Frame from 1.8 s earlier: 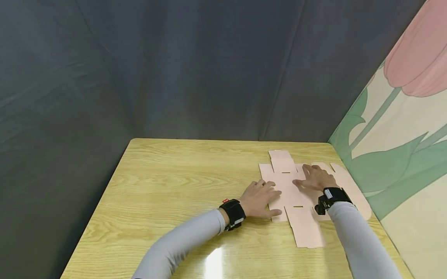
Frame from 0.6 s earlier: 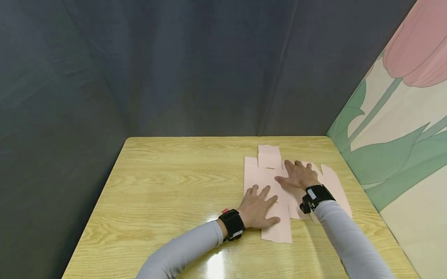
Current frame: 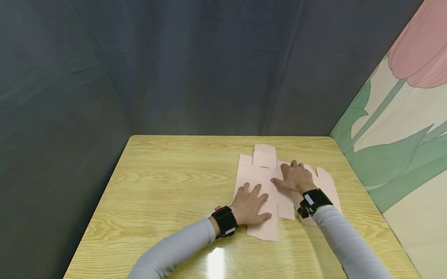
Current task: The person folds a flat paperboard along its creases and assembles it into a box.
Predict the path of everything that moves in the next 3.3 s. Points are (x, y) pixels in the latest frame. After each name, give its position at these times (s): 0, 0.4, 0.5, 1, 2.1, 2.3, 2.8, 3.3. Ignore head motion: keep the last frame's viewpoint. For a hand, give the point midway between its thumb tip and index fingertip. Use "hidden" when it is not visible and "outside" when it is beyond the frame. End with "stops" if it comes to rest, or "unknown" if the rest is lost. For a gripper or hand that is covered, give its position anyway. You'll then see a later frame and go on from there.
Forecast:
pink paperboard box blank: (284, 191) (274, 191) (272, 191) (261, 193) (240, 194) (238, 193) (236, 192) (235, 190)
left hand: (274, 205) (263, 205) (262, 205) (251, 194) (243, 182) (243, 181) (241, 180) (240, 178)
right hand: (283, 176) (277, 177) (276, 178) (272, 184) (255, 193) (252, 194) (248, 194) (246, 192)

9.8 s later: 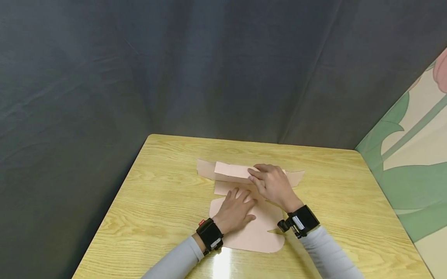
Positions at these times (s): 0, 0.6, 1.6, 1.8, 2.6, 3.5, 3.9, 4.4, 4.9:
left hand: (261, 209) (256, 203) (233, 179) (233, 180) (235, 178) (237, 176) (237, 176) (233, 177) (224, 183)

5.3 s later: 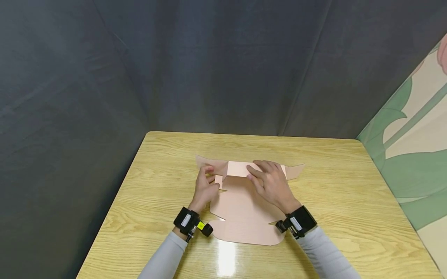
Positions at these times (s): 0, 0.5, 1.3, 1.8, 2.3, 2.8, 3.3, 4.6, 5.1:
left hand: (220, 177) (223, 176) (232, 178) (236, 177) (238, 179) (234, 177) (231, 179) (218, 171) (222, 174)

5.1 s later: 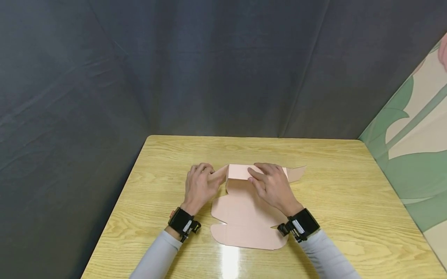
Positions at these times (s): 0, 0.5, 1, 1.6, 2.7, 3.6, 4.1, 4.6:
left hand: (223, 177) (223, 180) (229, 182) (235, 185) (234, 186) (236, 179) (238, 177) (239, 176)

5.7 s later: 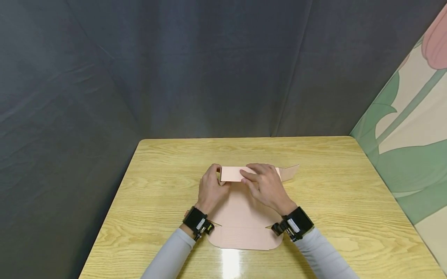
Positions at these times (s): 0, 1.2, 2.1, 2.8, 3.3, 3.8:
left hand: (230, 175) (229, 175) (229, 175) (244, 178) stops

